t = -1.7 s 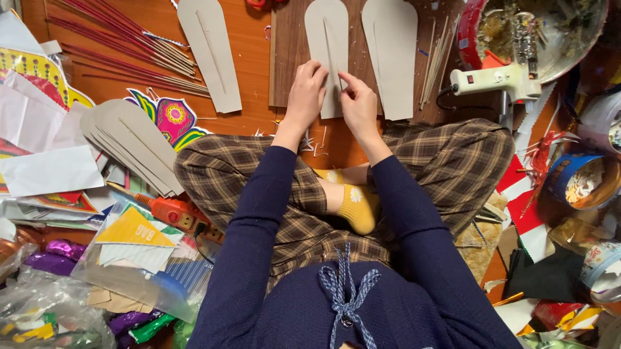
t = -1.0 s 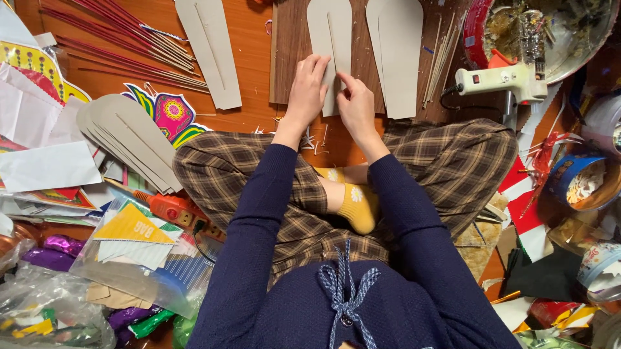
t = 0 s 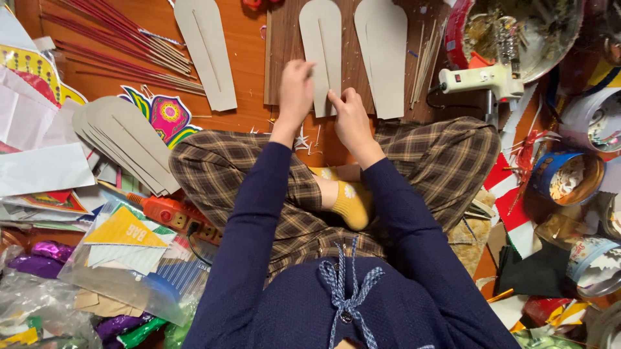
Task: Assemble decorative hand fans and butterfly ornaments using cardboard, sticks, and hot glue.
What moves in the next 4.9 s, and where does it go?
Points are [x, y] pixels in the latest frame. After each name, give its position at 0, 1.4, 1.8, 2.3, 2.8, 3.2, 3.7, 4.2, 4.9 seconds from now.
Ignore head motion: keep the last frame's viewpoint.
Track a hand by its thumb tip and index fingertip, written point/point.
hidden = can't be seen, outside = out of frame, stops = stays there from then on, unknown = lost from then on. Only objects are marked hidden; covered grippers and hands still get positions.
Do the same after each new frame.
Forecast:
grey cardboard fan blade: [321, 54] [199, 53] stops
grey cardboard fan blade: [385, 55] [389, 56] [380, 52] [381, 49] [340, 61] [321, 70] [315, 61] [316, 63] [322, 57]
thin bamboo stick: [324, 56] hidden [199, 55] stops
white hot glue gun: [488, 79] [488, 79] [488, 79] [496, 80] [517, 78] [377, 57] [363, 40] [356, 31] [371, 85]
left hand: [305, 80]/[315, 65] [298, 98]/[300, 90] [340, 107]/[340, 96] [369, 99]/[351, 72] [328, 101]/[322, 95] [307, 103]/[303, 78] [305, 94]/[307, 82] [311, 103]/[308, 82] [316, 107]/[309, 74]
right hand: [345, 109]/[330, 91] [376, 115]/[398, 89] [405, 101]/[410, 97] [489, 63]/[482, 72] [485, 77]/[497, 87] [349, 88]/[349, 87] [340, 67]/[339, 76] [338, 59]/[340, 74] [352, 108]/[356, 124]

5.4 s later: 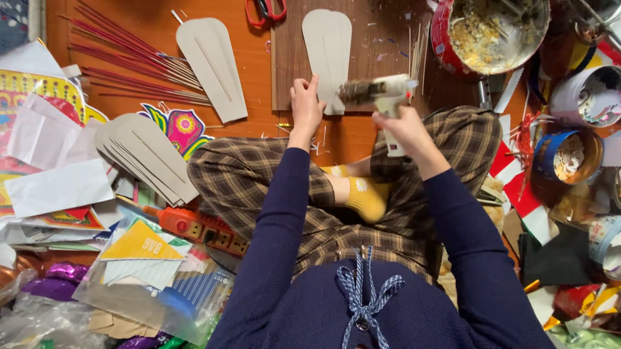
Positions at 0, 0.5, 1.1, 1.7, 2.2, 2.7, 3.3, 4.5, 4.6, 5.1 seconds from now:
thin bamboo stick: hidden hidden hidden hidden hidden [413, 68] [320, 62] stops
white hot glue gun: [386, 93] [364, 24] [371, 29] [517, 50] [510, 68] [491, 82] stops
left hand: [324, 106]/[315, 76] [321, 104]/[315, 76] [324, 106]/[317, 74] [324, 102]/[317, 73] [324, 102]/[318, 78] [321, 92]/[321, 80] [323, 97]/[321, 79] [320, 87]/[326, 66] stops
right hand: [362, 112]/[375, 114] [349, 49]/[350, 59] [352, 56]/[354, 65] [499, 40]/[505, 44] [501, 67]/[504, 58] [431, 87]/[430, 83] [335, 92]/[331, 76] [344, 90]/[334, 82] [341, 94]/[331, 84] [337, 98]/[329, 88]

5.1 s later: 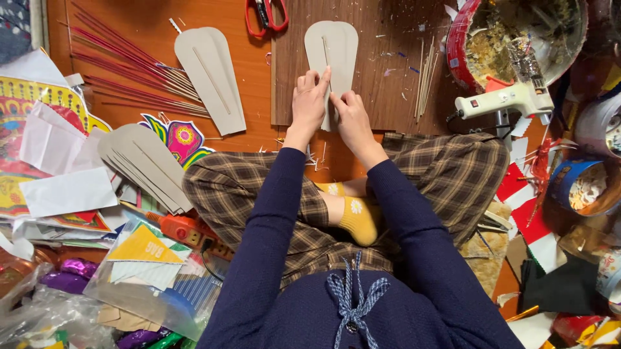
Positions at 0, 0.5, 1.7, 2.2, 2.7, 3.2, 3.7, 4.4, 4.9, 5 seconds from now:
grey cardboard fan blade: [328, 68] [333, 70] [340, 73] [217, 52] [214, 70] [224, 72] stops
grey cardboard fan blade: [350, 53] [350, 53] [350, 53] [350, 53] [350, 53] [350, 53] [350, 75] [349, 70] stops
thin bamboo stick: [327, 66] [334, 72] [340, 75] [219, 55] [222, 63] [224, 71] stops
white hot glue gun: [511, 99] [511, 99] [511, 99] [511, 99] [511, 99] [523, 79] [534, 76] [393, 39] [398, 65] [397, 74]
left hand: [320, 94]/[330, 69] [319, 99]/[318, 92] [323, 99]/[319, 95] [215, 91]/[214, 87] [202, 98]/[190, 95] [320, 121]/[317, 124] [335, 128]/[331, 131] [338, 126]/[340, 126] stops
right hand: [339, 106]/[330, 95] [350, 108]/[349, 94] [353, 97]/[348, 98] [369, 102]/[369, 98] [523, 112]/[525, 120] [521, 65]/[515, 71] [497, 78]/[514, 71] [370, 69]/[373, 69] [378, 94]/[378, 95] [378, 104]/[379, 106]

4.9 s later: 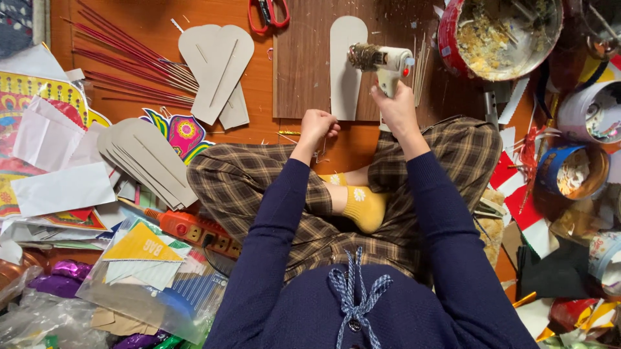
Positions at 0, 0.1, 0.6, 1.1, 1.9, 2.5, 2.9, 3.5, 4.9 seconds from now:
thin bamboo stick: hidden hidden hidden hidden [424, 67] [422, 69] [398, 56] [341, 66] [342, 69]
white hot glue gun: [391, 63] [391, 71] [392, 109] [526, 64] [506, 81] stops
left hand: [335, 122]/[337, 122] [336, 121]/[337, 122] [338, 121]/[340, 122] [337, 120]/[339, 123] [335, 112]/[335, 123] [330, 106]/[333, 115] [327, 96]/[330, 90] [333, 94]/[336, 83] [343, 88]/[344, 66]
right hand: [374, 89]/[374, 90] [375, 99]/[375, 101] [382, 137]/[385, 136] [501, 59]/[503, 61] [424, 88]/[427, 89] [422, 92]/[423, 94] [402, 86]/[401, 77] [347, 88]/[346, 75] [361, 119]/[348, 107]

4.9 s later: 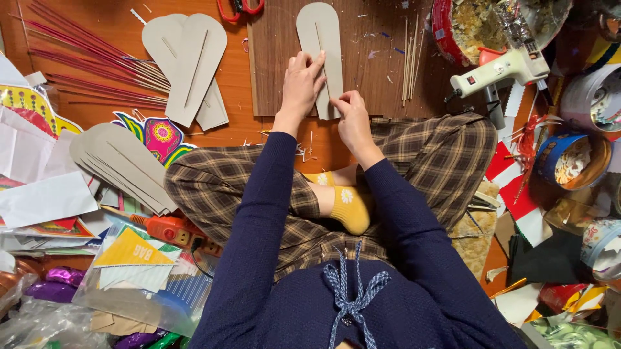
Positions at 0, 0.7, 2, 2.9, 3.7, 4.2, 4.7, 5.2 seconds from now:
grey cardboard fan blade: [321, 56] [322, 54] [318, 59] [290, 86] [235, 63] [187, 64] [187, 75] [184, 69]
thin bamboo stick: [322, 56] [321, 54] [315, 72] [301, 134] [234, 88] [187, 75] hidden hidden
left hand: [324, 78]/[324, 53] [328, 76]/[326, 54] [304, 91]/[302, 91] [307, 160]/[295, 156] [246, 119]/[229, 112] [194, 96]/[172, 83] [187, 95]/[160, 78] [214, 97]/[204, 85]
right hand: [345, 112]/[330, 100] [338, 112]/[327, 94] [333, 112]/[324, 100] [339, 171]/[356, 143] [409, 124]/[412, 115] [475, 103]/[484, 99] [576, 159]/[588, 156] [541, 181]/[548, 180]

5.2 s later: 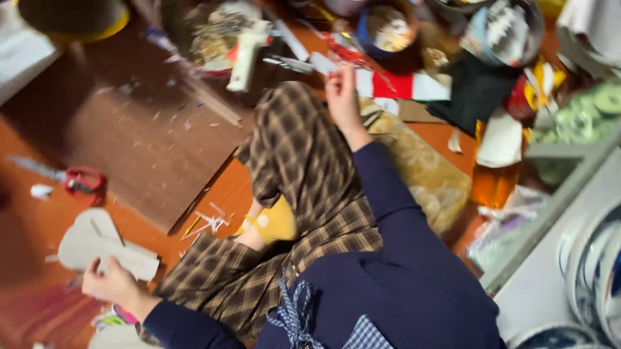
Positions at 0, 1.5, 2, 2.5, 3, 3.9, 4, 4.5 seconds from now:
stack of grey cardboard blades: [118, 339] outside [122, 339] outside [48, 288] stops
colourful floral paper cutouts: [115, 316] [115, 316] [115, 316] [115, 316] [110, 320] outside outside [216, 323]
left hand: [107, 257]/[94, 257] outside [145, 339]/outside outside [87, 338]/[79, 345] outside outside outside
right hand: [333, 80]/[332, 76] [209, 172]/[211, 169] [215, 181]/[218, 178] [205, 181]/[214, 184] [194, 182]/[199, 184] [199, 195]/[199, 194] [200, 199]/[194, 202] outside/[196, 343]

